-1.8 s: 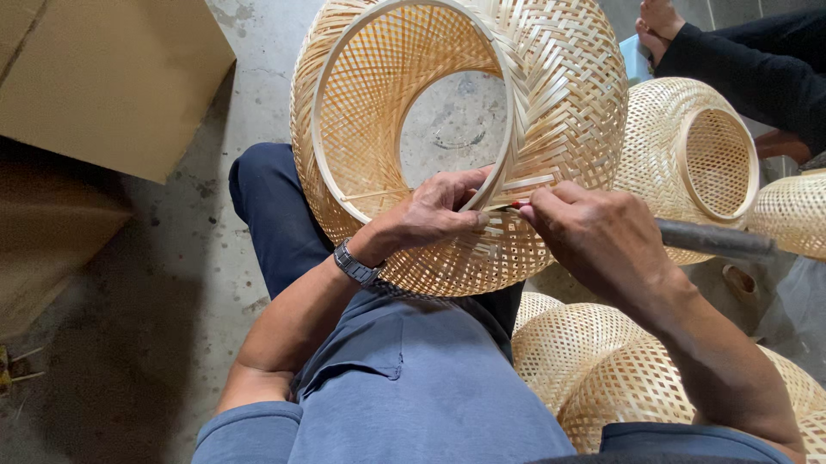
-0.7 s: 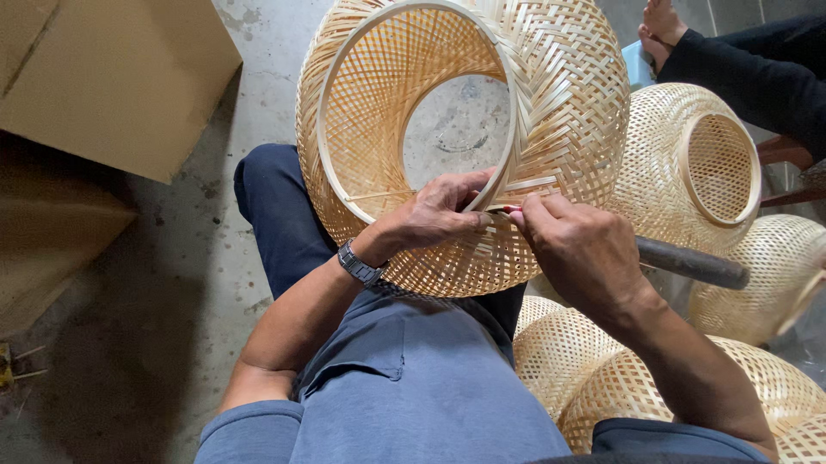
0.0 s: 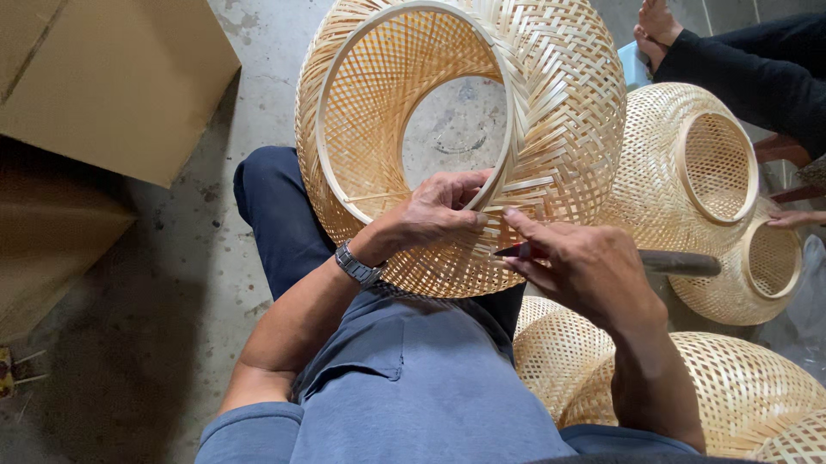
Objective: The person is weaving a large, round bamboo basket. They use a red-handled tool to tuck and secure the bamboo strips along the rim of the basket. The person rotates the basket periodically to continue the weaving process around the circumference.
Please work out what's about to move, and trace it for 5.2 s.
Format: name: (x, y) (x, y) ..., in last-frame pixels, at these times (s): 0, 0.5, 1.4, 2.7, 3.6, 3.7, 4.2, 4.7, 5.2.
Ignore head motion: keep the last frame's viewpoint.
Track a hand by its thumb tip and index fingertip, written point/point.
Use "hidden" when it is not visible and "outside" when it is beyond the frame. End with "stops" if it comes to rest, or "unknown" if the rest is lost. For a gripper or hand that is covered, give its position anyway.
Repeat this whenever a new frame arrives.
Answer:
knife tool with red band and dark handle: (607, 259) (570, 237) (571, 217) (658, 217) (652, 218) (652, 218) (616, 211) (598, 210) (588, 185)
left hand: (485, 221)/(515, 183) (488, 210)/(504, 189) (495, 193)/(497, 198) (488, 203)/(499, 198) (489, 205)/(509, 195) (488, 204)/(506, 195) (490, 201)/(496, 202) (489, 202)/(501, 194) (491, 199)/(499, 187)
right hand: (511, 267)/(508, 217) (525, 239)/(533, 195) (527, 209)/(533, 190) (551, 215)/(560, 204) (548, 212)/(548, 192) (546, 209)/(548, 189) (542, 197)/(551, 183) (529, 200)/(543, 182) (538, 179)/(558, 171)

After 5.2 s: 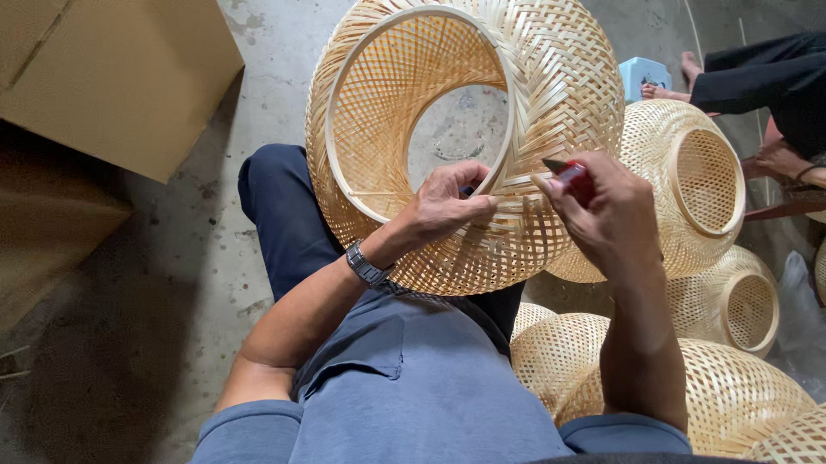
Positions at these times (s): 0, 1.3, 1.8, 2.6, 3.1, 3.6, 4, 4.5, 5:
knife tool with red band and dark handle: (587, 188) (572, 216) (562, 246) (558, 244) (572, 238) (617, 240) (572, 238) (567, 231) (574, 229)
left hand: (493, 201)/(500, 190) (494, 203)/(504, 180) (477, 201)/(504, 168) (466, 204)/(480, 194) (483, 209)/(476, 199) (480, 209)/(474, 197) (479, 206)/(476, 198) (482, 211)/(477, 200) (486, 206)/(484, 194)
right hand: (539, 181)/(559, 174) (526, 210)/(543, 198) (514, 249)/(506, 213) (507, 251)/(496, 219) (532, 229)/(531, 211) (551, 227)/(559, 214) (511, 234)/(514, 215) (510, 237)/(512, 214) (502, 244)/(506, 218)

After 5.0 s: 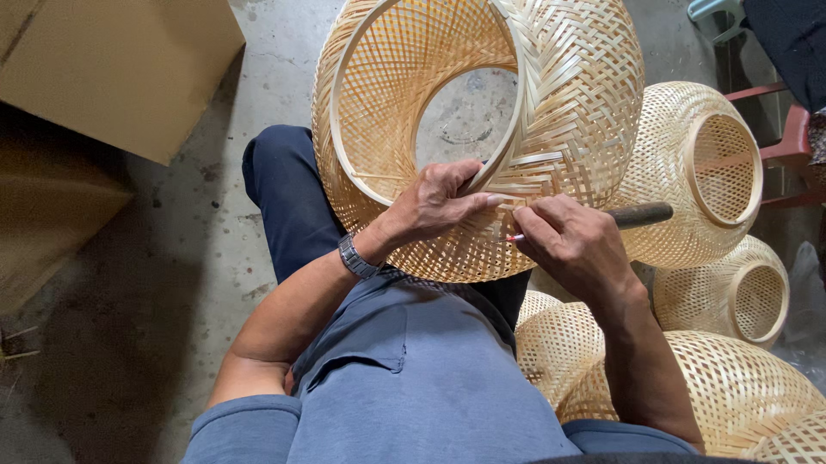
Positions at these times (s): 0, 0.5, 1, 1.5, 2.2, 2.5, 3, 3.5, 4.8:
knife tool with red band and dark handle: (587, 224) (583, 229) (584, 230) (591, 233) (608, 205) (636, 194) (599, 235) (583, 231) (577, 239)
right hand: (511, 238)/(517, 212) (514, 234)/(516, 211) (512, 245)/(508, 207) (509, 246)/(519, 187) (561, 199)/(579, 156) (584, 182)/(613, 151) (539, 223)/(548, 203) (512, 228)/(515, 201) (534, 240)/(539, 205)

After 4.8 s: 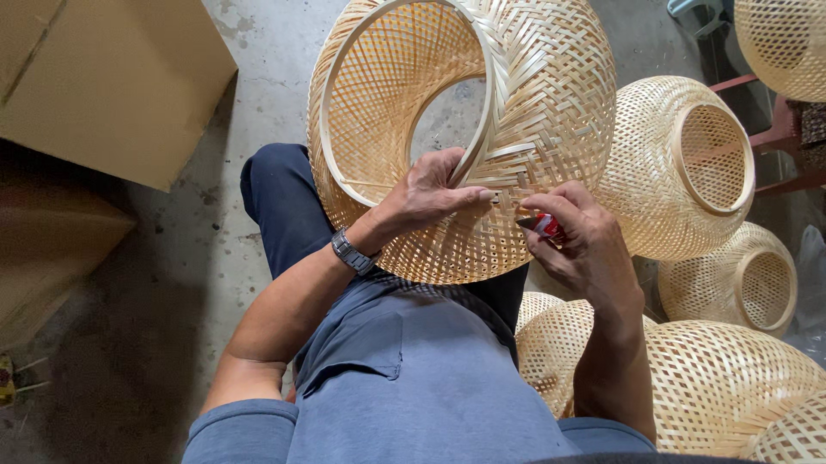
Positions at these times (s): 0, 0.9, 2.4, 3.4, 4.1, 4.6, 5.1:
large round woven bamboo basket: (462, 125) (463, 126) (490, 143) (529, 163) (509, 112) (463, 109) (463, 111)
knife tool with red band and dark handle: (565, 232) (554, 237) (639, 238) (689, 239) (646, 233) (561, 229) (553, 220)
left hand: (488, 192)/(490, 177) (472, 206)/(478, 128) (475, 141)/(474, 142) (494, 79)/(515, 80) (495, 123)/(495, 96) (496, 164)/(491, 137) (499, 172)/(491, 146)
right hand: (523, 236)/(524, 202) (506, 237)/(497, 198) (589, 211)/(631, 177) (674, 192)/(686, 155) (626, 188)/(652, 148) (521, 203)/(544, 165) (514, 196)/(537, 169)

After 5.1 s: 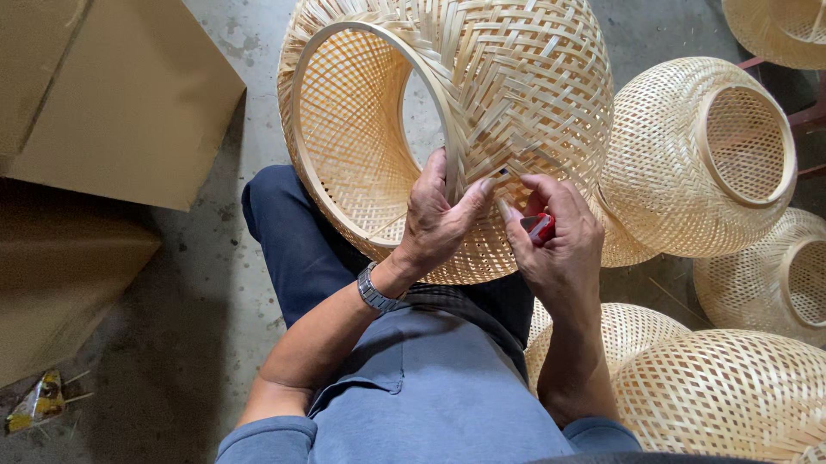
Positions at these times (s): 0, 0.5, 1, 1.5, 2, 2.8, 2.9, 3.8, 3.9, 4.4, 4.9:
knife tool with red band and dark handle: (545, 229) (542, 239) (557, 250) (537, 232) (537, 229) (557, 232) (557, 229) (569, 221) (575, 241) (597, 259) (575, 262)
left hand: (487, 182)/(479, 155) (484, 179)/(480, 151) (483, 165)/(477, 149) (482, 175)/(473, 154) (480, 175)/(472, 158) (470, 190)/(472, 155) (468, 189)/(472, 150) (467, 187)/(473, 144) (453, 189)/(470, 133) (464, 185)/(472, 139) (461, 153)/(482, 135)
right hand: (504, 207)/(524, 178) (502, 215)/(520, 182) (511, 227)/(529, 191) (499, 218)/(517, 177) (499, 216)/(515, 177) (512, 213)/(530, 181) (514, 212)/(530, 180) (522, 206)/(541, 161) (537, 199)/(555, 155) (589, 218)/(590, 184) (554, 225)/(563, 190)

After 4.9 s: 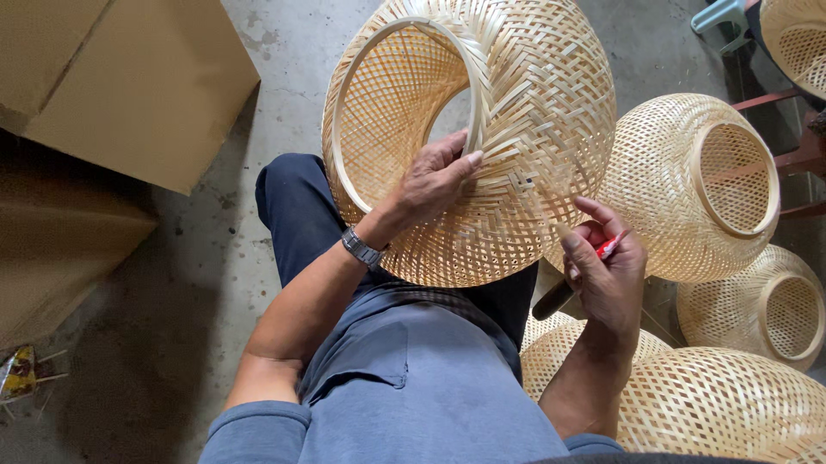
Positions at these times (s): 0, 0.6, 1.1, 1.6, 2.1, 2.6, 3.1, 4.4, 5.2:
knife tool with red band and dark handle: (583, 271) (628, 231) (611, 251) (612, 247) (577, 240) (575, 238) (568, 241) (563, 251) (557, 263)
left hand: (484, 155)/(504, 141) (493, 241)/(508, 203) (504, 198)/(507, 199) (495, 200)/(501, 200) (487, 211)/(511, 186) (491, 209)/(509, 197) (492, 207)/(508, 199) (492, 211)/(507, 206) (481, 223)/(504, 199)
right hand: (567, 233)/(577, 201) (603, 172)/(662, 127) (572, 206)/(615, 151) (571, 214)/(614, 155) (522, 227)/(519, 194) (511, 225)/(508, 192) (511, 234)/(501, 197) (513, 232)/(503, 203) (503, 242)/(500, 211)

